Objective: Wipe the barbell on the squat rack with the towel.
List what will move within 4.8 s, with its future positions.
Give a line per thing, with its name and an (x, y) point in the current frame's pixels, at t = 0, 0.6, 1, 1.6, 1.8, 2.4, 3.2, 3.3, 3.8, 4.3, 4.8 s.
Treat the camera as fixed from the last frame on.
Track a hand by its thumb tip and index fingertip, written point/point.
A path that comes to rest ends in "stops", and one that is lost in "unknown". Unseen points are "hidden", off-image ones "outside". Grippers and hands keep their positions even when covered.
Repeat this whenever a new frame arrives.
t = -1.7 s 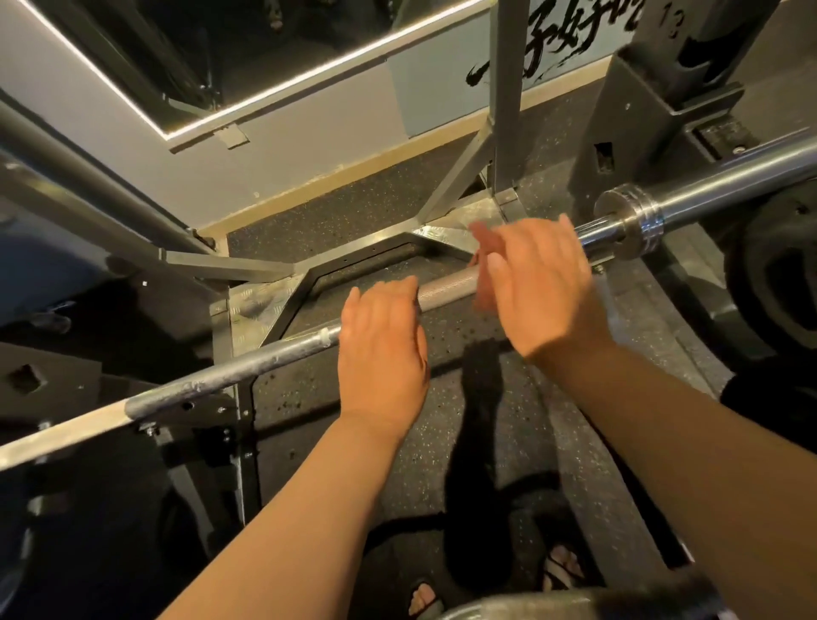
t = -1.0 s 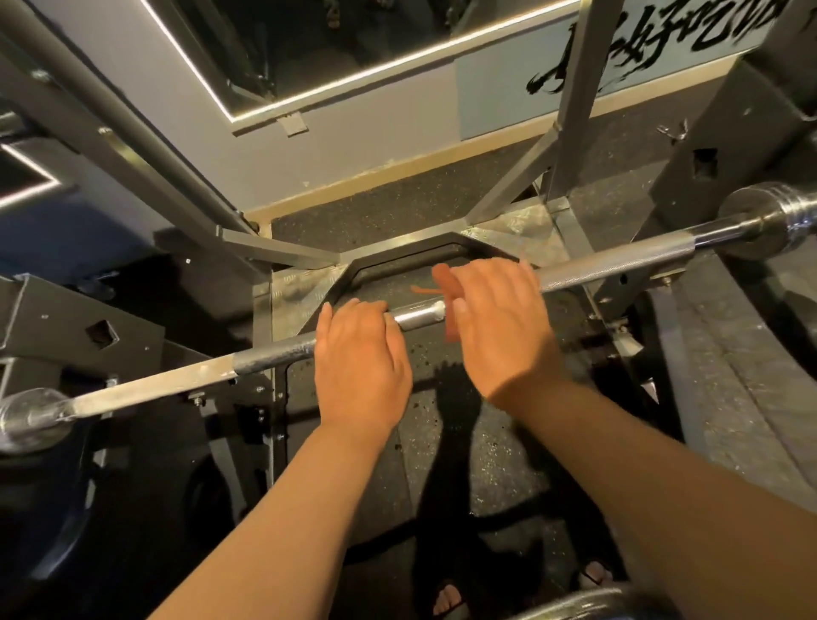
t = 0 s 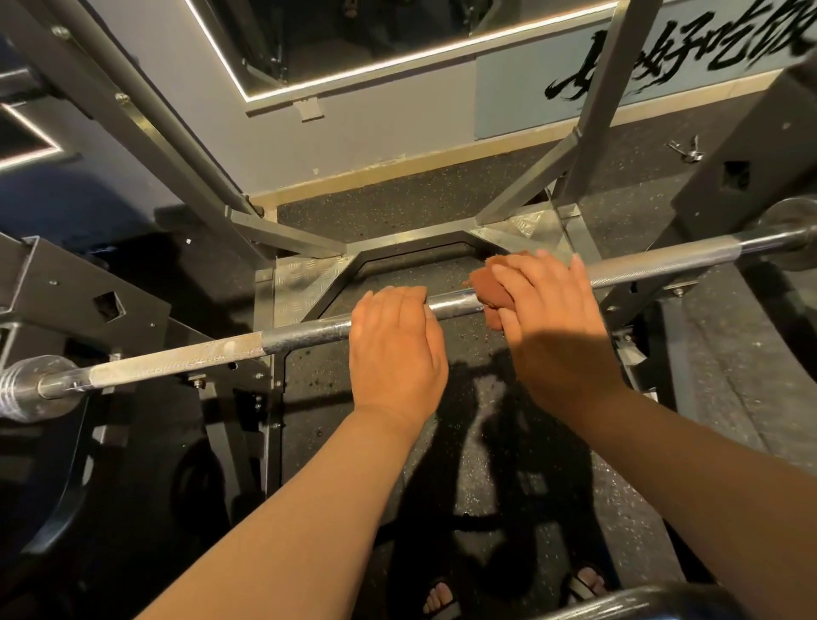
small reddish-brown towel: (493, 289) (461, 293) (471, 302) (514, 287) (453, 290) (461, 300) (450, 300) (456, 295) (468, 289) (460, 284) (451, 288)
right hand: (510, 299)/(509, 270) (472, 291)/(474, 280) (491, 303)/(490, 270) (526, 291)/(534, 257) (464, 300)/(466, 273) (476, 321)/(475, 278) (465, 318)/(462, 277) (460, 324)/(466, 278) (452, 321)/(465, 277) (460, 302)/(461, 276) (461, 311)/(458, 281)

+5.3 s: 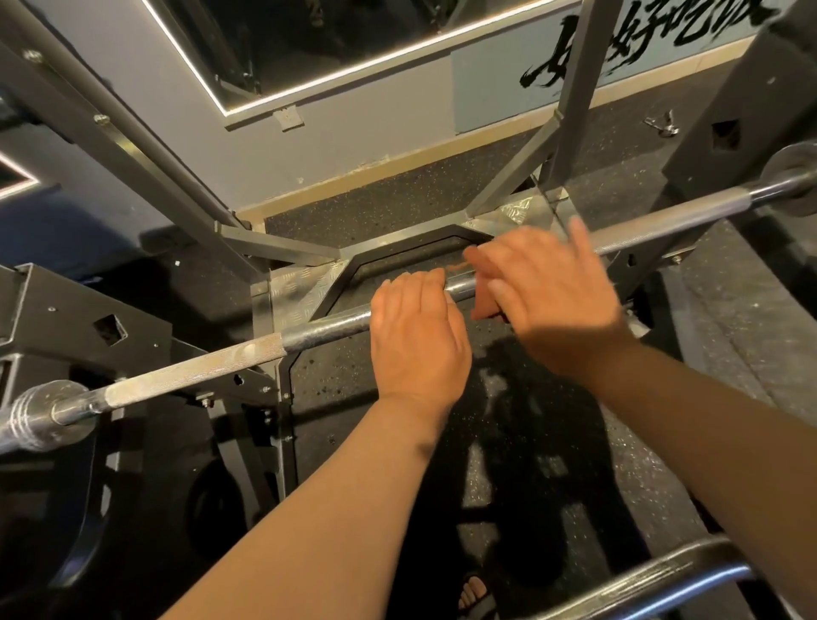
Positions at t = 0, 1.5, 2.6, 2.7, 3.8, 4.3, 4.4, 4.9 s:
small reddish-brown towel: (485, 284) (428, 267) hidden hidden (498, 245) (461, 256) (453, 258) (447, 265)
left hand: (441, 297)/(436, 276) (457, 267)/(446, 268) (458, 256)/(467, 271) (532, 234)/(524, 255) (526, 240)/(518, 253) (457, 246)/(460, 271) (478, 261)/(477, 269) (466, 263)/(462, 265)
right hand: (503, 278)/(493, 248) (573, 228)/(574, 243) (570, 236)/(563, 244) (560, 240)/(554, 248) (562, 231)/(564, 237) stops

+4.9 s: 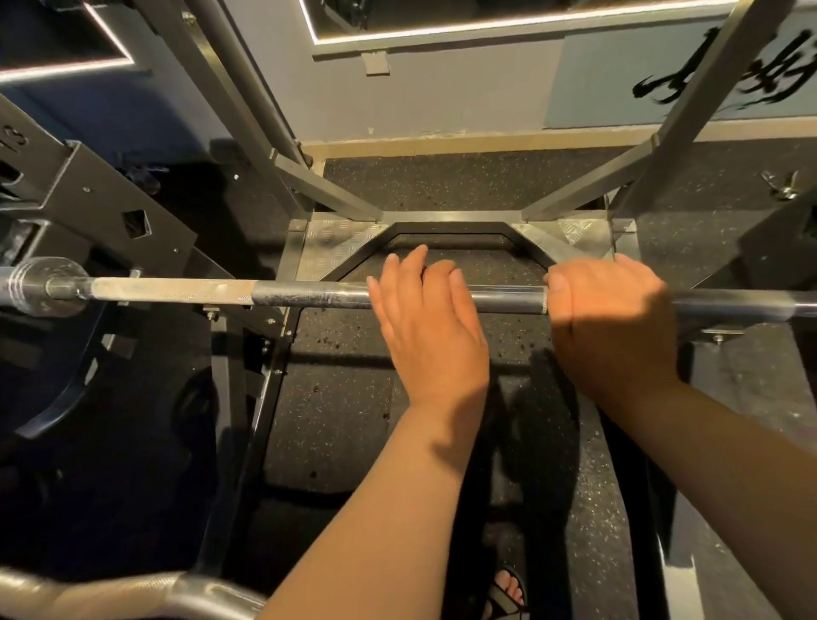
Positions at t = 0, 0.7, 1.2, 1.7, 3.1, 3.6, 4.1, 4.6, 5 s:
small reddish-brown towel: (431, 271) (507, 276) (482, 276) (473, 274) (436, 277) (506, 281) (516, 275) (481, 281) (472, 283)
left hand: (447, 277)/(449, 276) (512, 293)/(504, 273) (488, 289)/(476, 270) (476, 285)/(469, 270) (435, 287)/(437, 269) (504, 294)/(508, 272) (519, 321)/(517, 265) (483, 314)/(476, 266) (469, 299)/(471, 272)
right hand: (569, 273)/(570, 283) (567, 273)/(571, 289) (559, 278)/(558, 286) (565, 279)/(565, 287) (571, 287)/(564, 285) (566, 289)/(567, 291) (567, 284)/(567, 285) (577, 283)/(567, 282) (544, 283)/(539, 288)

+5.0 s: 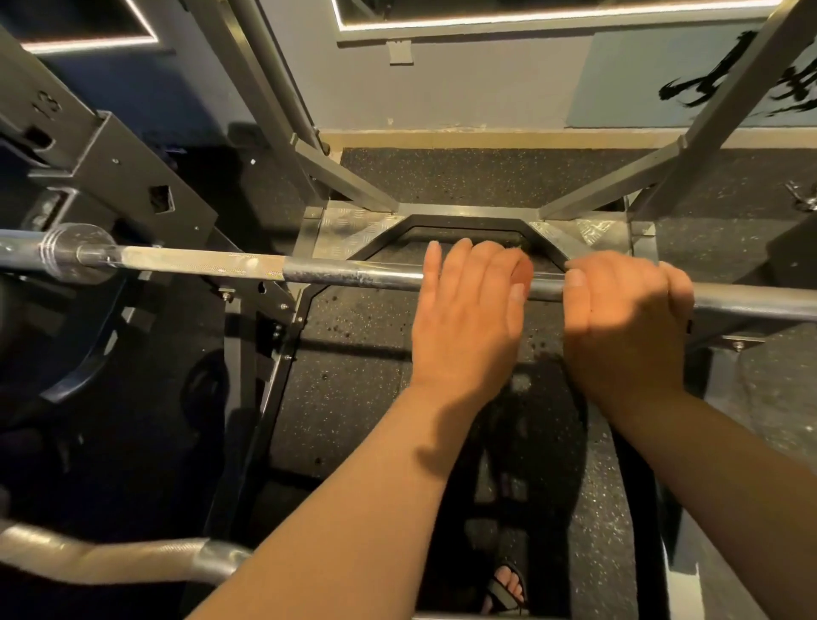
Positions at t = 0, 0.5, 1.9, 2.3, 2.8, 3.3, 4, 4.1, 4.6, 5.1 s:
small reddish-brown towel: (508, 268) (450, 262) (387, 254) (431, 260) (362, 264) (336, 258) (356, 258) (332, 254) (333, 253) (321, 253)
left hand: (505, 284)/(506, 258) (449, 279)/(448, 250) (381, 246)/(389, 250) (424, 284)/(427, 248) (349, 278)/(358, 250) (353, 296)/(328, 249) (352, 285)/(353, 245) (338, 290)/(335, 239) (338, 288)/(333, 242) (325, 272)/(325, 244)
right hand: (582, 271)/(574, 279) (522, 267)/(527, 252) (523, 265)/(515, 276) (479, 263)/(488, 250) (441, 261)/(445, 270) (406, 254)/(426, 278) (401, 252)/(422, 265) (399, 249)/(420, 262) stops

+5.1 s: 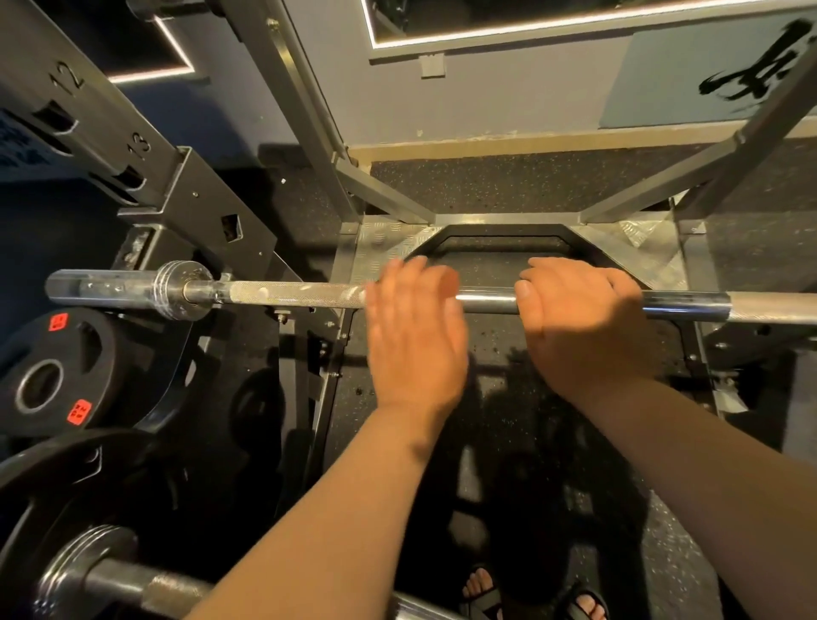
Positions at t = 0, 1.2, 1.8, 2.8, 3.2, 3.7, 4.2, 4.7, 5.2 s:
small reddish-brown towel: (437, 280) (459, 270) (496, 260) (424, 259) (435, 254) (450, 247) (540, 233) (544, 231) (589, 227)
left hand: (445, 300)/(438, 271) (487, 284)/(469, 256) (523, 289)/(514, 249) (449, 293)/(415, 252) unknown
right hand: (531, 276)/(537, 280) (596, 251)/(598, 276) (608, 231)/(615, 255) (611, 232)/(607, 250) (600, 234)/(598, 258) unknown

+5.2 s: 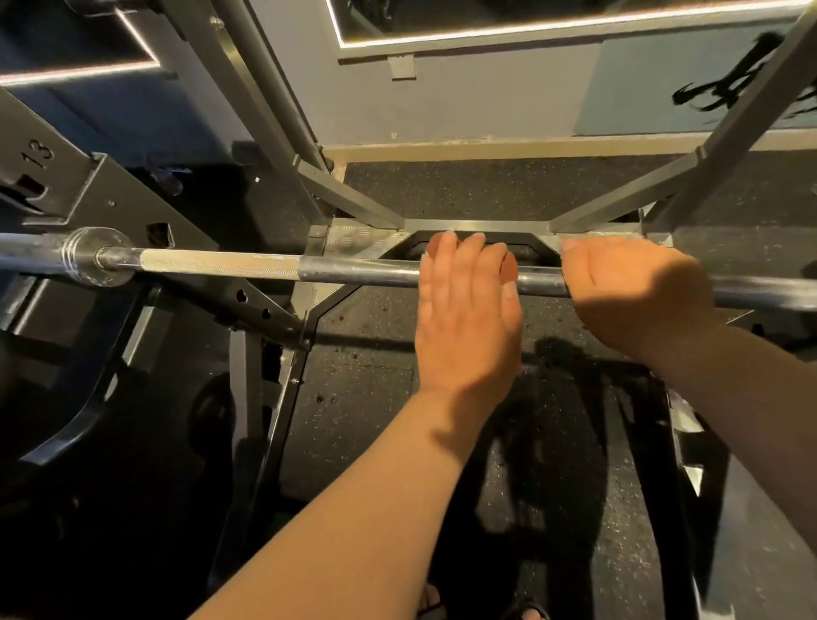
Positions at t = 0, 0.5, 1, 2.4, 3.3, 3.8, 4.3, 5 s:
small reddish-brown towel: (480, 260) (501, 256) (545, 256) (525, 248) (453, 246) (463, 249) (485, 242) (541, 237)
left hand: (504, 285)/(493, 246) (525, 286)/(513, 242) (556, 285)/(548, 234) (586, 283)/(557, 230) (490, 263)/(468, 235) (492, 271)/(475, 239) (519, 260)/(503, 230) (587, 272)/(575, 226)
right hand: (598, 242)/(599, 244) (632, 237)/(633, 235) (642, 231)/(650, 248) (635, 252)/(625, 254) (644, 258)/(633, 258) (642, 257)/(634, 267) (634, 252)/(633, 258) (630, 216)/(635, 242)

